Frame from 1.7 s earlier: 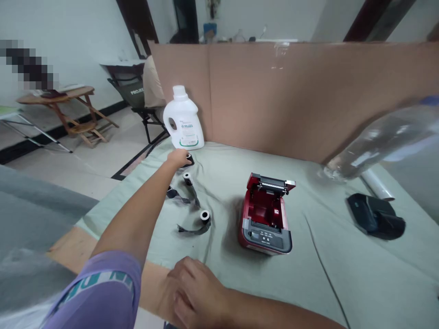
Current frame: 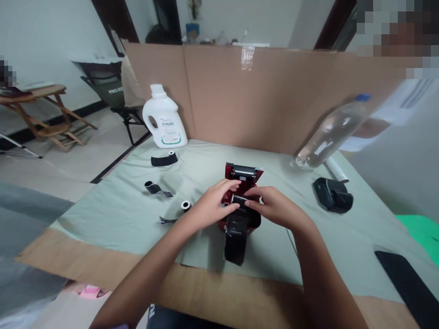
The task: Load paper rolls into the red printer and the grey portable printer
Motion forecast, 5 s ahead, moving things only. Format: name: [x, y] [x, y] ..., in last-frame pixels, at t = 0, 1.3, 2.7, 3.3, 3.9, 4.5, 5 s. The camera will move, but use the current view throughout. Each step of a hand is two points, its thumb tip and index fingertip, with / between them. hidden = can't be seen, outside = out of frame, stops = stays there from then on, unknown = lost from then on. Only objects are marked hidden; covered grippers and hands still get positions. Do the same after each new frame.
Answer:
red printer with black lid: [241, 190] [242, 199] [241, 201] stops
left hand: [237, 204]/[244, 184] [234, 227]/[244, 225] [224, 202]/[224, 189] [224, 198]/[223, 189] [225, 199]/[223, 189] [212, 192]/[211, 185] unknown
right hand: [247, 201]/[241, 202] [264, 173]/[259, 165] [256, 200]/[257, 184] [258, 199]/[256, 186] [256, 200]/[256, 187] [259, 201]/[256, 188] [259, 201]/[256, 188]

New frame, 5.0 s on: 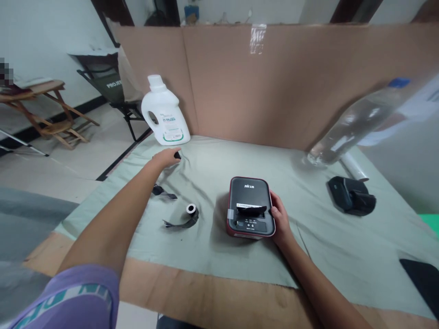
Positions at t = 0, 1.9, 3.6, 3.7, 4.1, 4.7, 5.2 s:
red printer with black lid: [250, 208] [174, 144] [170, 151] stops
dark grey portable printer: [351, 196] [351, 196] hidden hidden [285, 200] [253, 199] [256, 201]

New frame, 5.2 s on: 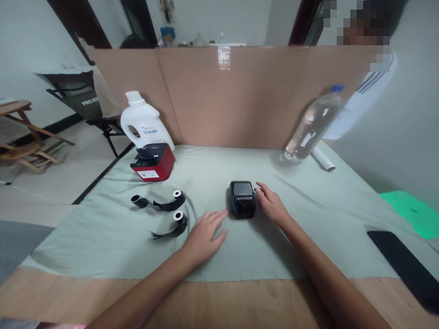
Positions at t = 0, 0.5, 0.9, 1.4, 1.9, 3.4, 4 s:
dark grey portable printer: [242, 199] [243, 202] [240, 212] stops
left hand: [226, 233]/[230, 214] [227, 209]/[231, 193] [225, 219]/[230, 203] [221, 220]/[226, 204] [220, 220]/[227, 204] [219, 219]/[226, 205] [223, 215]/[230, 204]
right hand: [257, 190]/[254, 184] [255, 199]/[248, 190] [254, 209]/[248, 199] stops

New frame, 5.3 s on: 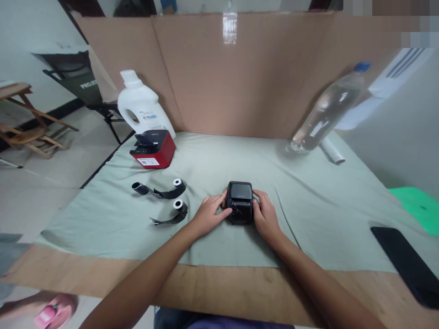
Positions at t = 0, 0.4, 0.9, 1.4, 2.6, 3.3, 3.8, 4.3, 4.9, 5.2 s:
dark grey portable printer: [240, 203] [240, 202] [239, 198] [239, 199] [239, 183] [235, 191] [232, 198] [237, 197] stops
black paper roll with crinkled tail: [180, 208] [180, 208] [180, 208] [180, 208] [180, 208] [181, 204] [223, 177] [245, 194] [242, 192] [245, 179]
small black paper roll: hidden hidden [239, 191] [240, 189] [176, 170] stops
left hand: [231, 208]/[230, 191] [231, 209]/[231, 191] [230, 209]/[231, 191] [230, 209]/[230, 190] [231, 211]/[230, 207] unknown
right hand: [254, 199]/[249, 192] [254, 198]/[248, 183] [250, 187]/[246, 187] [245, 194]/[243, 190] [176, 169]/[173, 166] [178, 209]/[182, 206] [215, 180]/[226, 178] [243, 200]/[238, 189] [247, 194]/[237, 187] [251, 185]/[244, 178]

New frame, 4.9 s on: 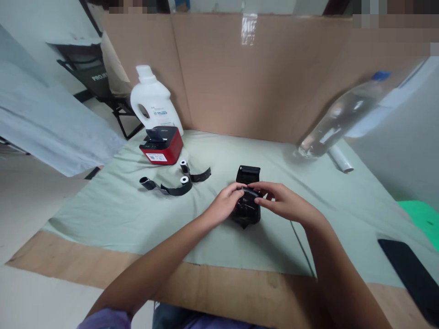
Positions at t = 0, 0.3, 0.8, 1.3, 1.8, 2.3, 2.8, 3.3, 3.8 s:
black paper roll with crinkled tail: [250, 194] [254, 182] [247, 190] [246, 194] [245, 193] hidden hidden hidden hidden
left hand: [243, 190]/[249, 187] [252, 215]/[242, 189] [252, 231]/[255, 217] [252, 229]/[253, 215] [250, 230]/[253, 223] [249, 233]/[251, 231] [248, 234]/[251, 231] [242, 219]/[244, 212] [243, 198]/[238, 183]
right hand: [256, 197]/[246, 189] [260, 188]/[253, 180] [254, 192]/[245, 185] [252, 193]/[248, 189] [252, 189]/[248, 185] [253, 191]/[248, 189] [249, 196]/[247, 186] [249, 196]/[248, 184] [253, 198]/[248, 183]

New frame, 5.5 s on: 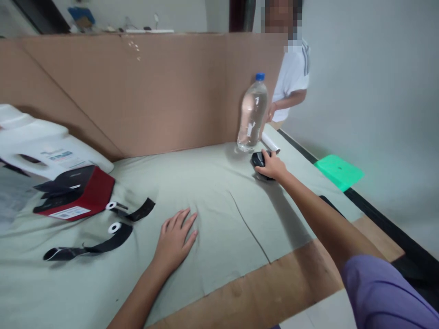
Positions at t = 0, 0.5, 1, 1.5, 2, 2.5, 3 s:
red printer with black lid: [79, 194] [79, 194] [75, 182] [69, 164] [182, 206] [185, 210] [186, 211]
left hand: [193, 230]/[195, 215] [84, 229]/[93, 228] unknown
right hand: [255, 167]/[262, 150] [186, 183]/[188, 164] unknown

